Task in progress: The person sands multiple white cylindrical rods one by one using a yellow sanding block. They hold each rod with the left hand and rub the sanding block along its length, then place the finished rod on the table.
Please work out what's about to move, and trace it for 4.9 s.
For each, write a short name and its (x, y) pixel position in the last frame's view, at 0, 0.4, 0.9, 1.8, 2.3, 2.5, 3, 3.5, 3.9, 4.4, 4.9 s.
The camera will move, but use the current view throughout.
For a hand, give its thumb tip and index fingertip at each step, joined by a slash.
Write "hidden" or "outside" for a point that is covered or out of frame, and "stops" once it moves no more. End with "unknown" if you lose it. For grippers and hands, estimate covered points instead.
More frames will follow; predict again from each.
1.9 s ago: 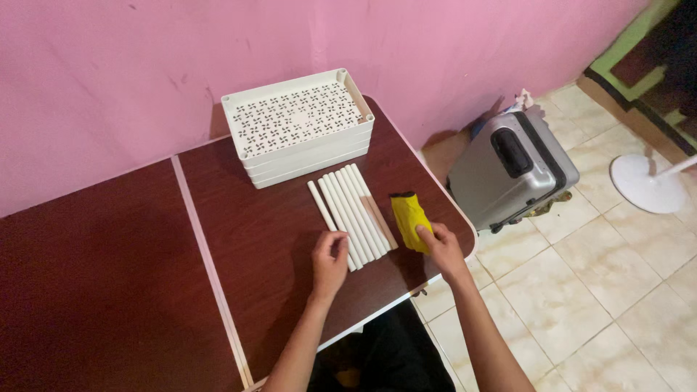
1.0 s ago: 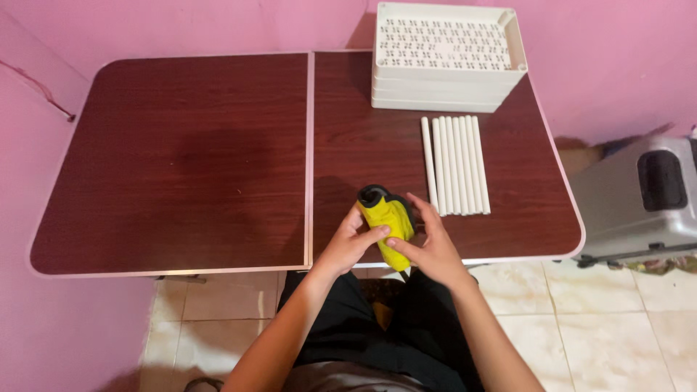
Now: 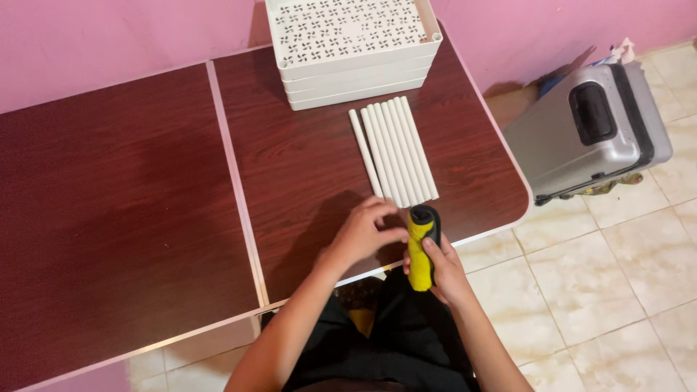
yellow and black sanding block: (423, 247) (446, 247) (430, 226) (273, 269) (299, 260) (306, 250) (279, 244) (288, 215) (316, 180) (294, 212) (296, 237)
white cylindrical rod: (367, 159) (367, 167) (337, 175) (298, 235) (311, 250) (313, 248) (295, 218) (295, 216) (295, 223) (301, 217) (312, 219)
white cylindrical rod: (378, 157) (378, 166) (355, 172) stops
left hand: (402, 233)/(400, 211) (380, 204)/(375, 188) (324, 211)/(318, 187) (276, 294)/(269, 292) (290, 300)/(288, 294) (290, 302)/(288, 294) (276, 267)/(271, 262) (275, 263)/(270, 255) (276, 267)/(272, 261) (273, 267)/(274, 261) (278, 270)/(276, 263)
right hand: (426, 240)/(414, 229) (450, 236)/(438, 229) (452, 197)/(419, 203) (281, 284)/(252, 274) (305, 281)/(285, 262) (312, 266)/(291, 251) (286, 261)/(263, 245) (292, 234)/(276, 213) (321, 195)/(310, 168) (301, 227)/(278, 207) (301, 255)/(284, 229)

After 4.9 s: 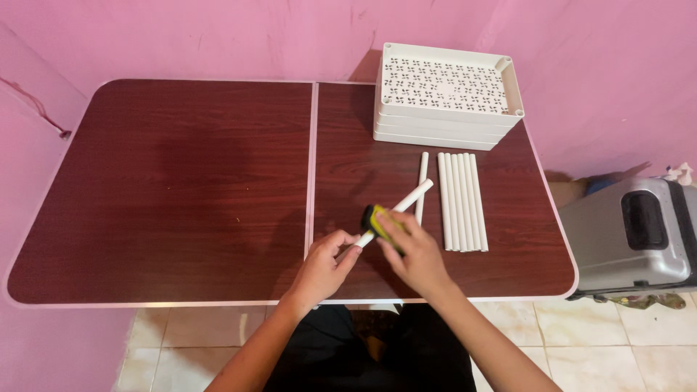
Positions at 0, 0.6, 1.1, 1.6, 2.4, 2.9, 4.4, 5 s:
yellow and black sanding block: (382, 224) (397, 210) (422, 205) (378, 241) (381, 239) (418, 208) (411, 220) (414, 200)
white cylindrical rod: (390, 217) (388, 219) (386, 230) (393, 222) (389, 224) (384, 238) (412, 221) (403, 210)
left hand: (359, 248)/(356, 242) (362, 252)/(362, 239) (360, 257)/(359, 245) (364, 256)/(354, 257) (366, 256)/(361, 255) (363, 260)/(364, 264) (382, 251)/(377, 249) (376, 239)/(373, 228)
right hand: (380, 242)/(376, 214) (395, 225)/(395, 196) (421, 217)/(420, 191) (382, 260)/(369, 235) (384, 255)/(374, 231) (407, 228)/(409, 204) (409, 236)/(407, 213) (409, 209)/(410, 186)

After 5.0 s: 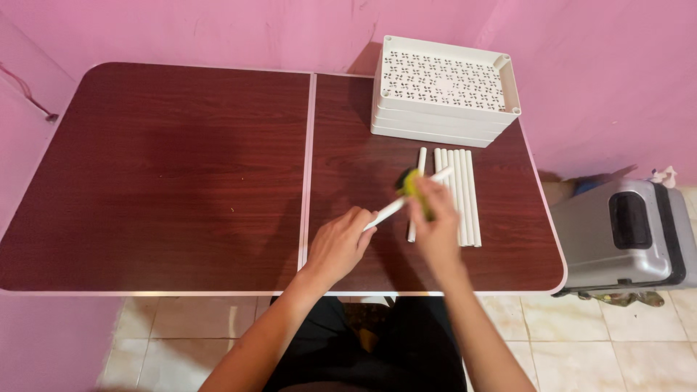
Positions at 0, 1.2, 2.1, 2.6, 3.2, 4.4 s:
yellow and black sanding block: (415, 191) (395, 213) (424, 209) (389, 231) (402, 229) (360, 217)
white cylindrical rod: (403, 200) (390, 217) (386, 233) (400, 217) (414, 219) (377, 209)
left hand: (375, 229)/(372, 218) (361, 241)/(351, 235) (363, 255)/(360, 256) (372, 253)/(366, 246) (379, 254)/(378, 242) (337, 243)/(336, 225)
right hand: (409, 200)/(411, 177) (390, 224)/(393, 203) (420, 220)/(423, 200) (385, 246)/(385, 223) (397, 244)/(399, 221) (359, 232)/(352, 212)

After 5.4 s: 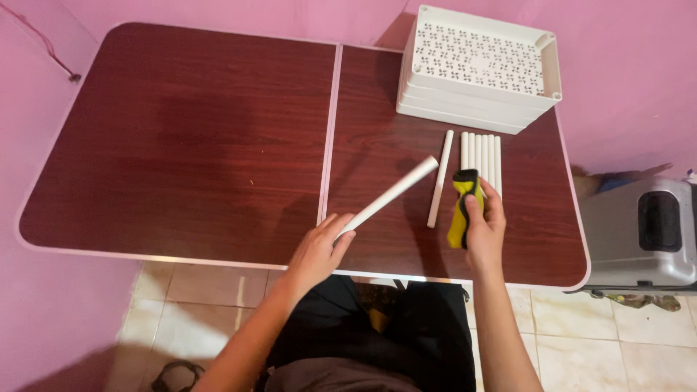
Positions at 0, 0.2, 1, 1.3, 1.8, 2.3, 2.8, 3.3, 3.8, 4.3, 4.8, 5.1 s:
yellow and black sanding block: (464, 208) (429, 222) (428, 247) (420, 246) (417, 218) (407, 191) (428, 190) (435, 195) (449, 195) (464, 204) (431, 212) (444, 218)
white cylindrical rod: (387, 197) (408, 200) (407, 205) (432, 231) (429, 205) (411, 189) (388, 205) (379, 217) (388, 222) (403, 227) (412, 221) (424, 223)
left hand: (351, 235)/(355, 221) (378, 237)/(389, 218) (399, 229)/(411, 209) (393, 231)/(398, 224) (395, 226)/(393, 221) (381, 214)/(380, 206) (354, 220)/(367, 200) (360, 231)/(361, 223) (370, 233)/(369, 245) (374, 245)/(371, 254) (375, 239)/(381, 248) (386, 248)/(387, 244)
right hand: (470, 196)/(476, 179) (443, 209)/(432, 202) (425, 260)/(423, 236) (422, 261)/(413, 231) (409, 233)/(412, 211) (401, 202)/(409, 179) (421, 201)/(427, 179) (428, 202)/(438, 180) (442, 207)/(447, 182) (458, 215)/(463, 190) (428, 229)/(431, 206) (438, 228)/(449, 204)

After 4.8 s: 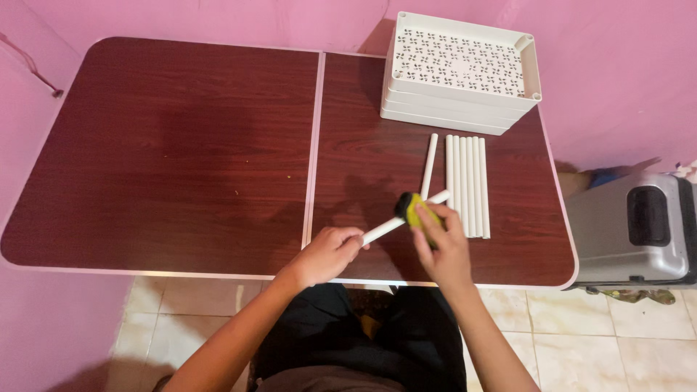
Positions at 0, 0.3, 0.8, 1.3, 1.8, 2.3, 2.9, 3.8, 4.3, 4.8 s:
yellow and black sanding block: (417, 212) (430, 217) (442, 211) (436, 215) (399, 220) (387, 219) (393, 200) (327, 178) (357, 185) (353, 181)
white cylindrical rod: (399, 221) (410, 223) (386, 231) (379, 231) (384, 220) (391, 209) (399, 193) (324, 187) (333, 201) (339, 193)
left hand: (362, 239)/(368, 249) (372, 249)/(374, 244) (362, 249)/(362, 238) (359, 248)/(360, 236) (348, 245)/(349, 231) (353, 235)/(355, 222) (363, 221)/(367, 210) (292, 212)/(291, 200) (303, 212)/(307, 203) (306, 211)/(308, 199)
right hand: (414, 229)/(416, 206) (423, 228)/(434, 204) (436, 220)/(448, 198) (431, 226)/(438, 205) (398, 236)/(399, 215) (384, 235)/(388, 211) (391, 217)/(390, 190) (329, 192)/(324, 166) (357, 193)/(353, 175) (352, 194)/(350, 168)

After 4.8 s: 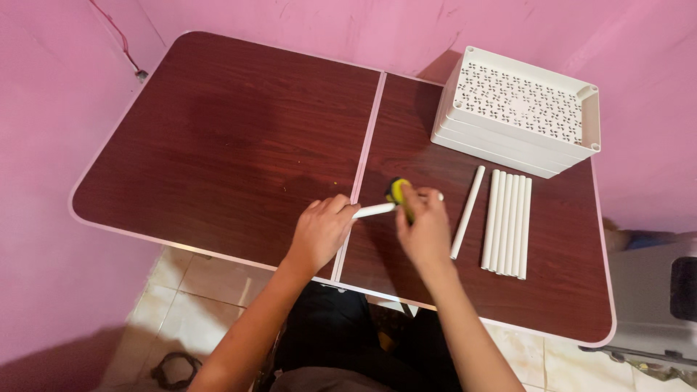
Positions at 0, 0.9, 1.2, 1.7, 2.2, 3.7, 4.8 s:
yellow and black sanding block: (402, 197) (472, 254) (530, 250) (500, 242) (492, 238) (420, 212) (317, 188)
white cylindrical rod: (389, 207) (473, 246) (477, 259) (462, 245) (462, 244) (390, 221) (239, 134)
left hand: (355, 219)/(358, 208) (430, 259)/(444, 270) (441, 270)/(455, 281) (426, 271)/(435, 269) (422, 269)/(427, 258) (353, 250)/(361, 229) (238, 161)/(230, 147)
right hand: (400, 210)/(401, 185) (467, 266)/(479, 251) (541, 249)/(554, 238) (518, 233)/(505, 222) (496, 237)/(511, 218) (415, 226)/(415, 205) (318, 197)/(317, 178)

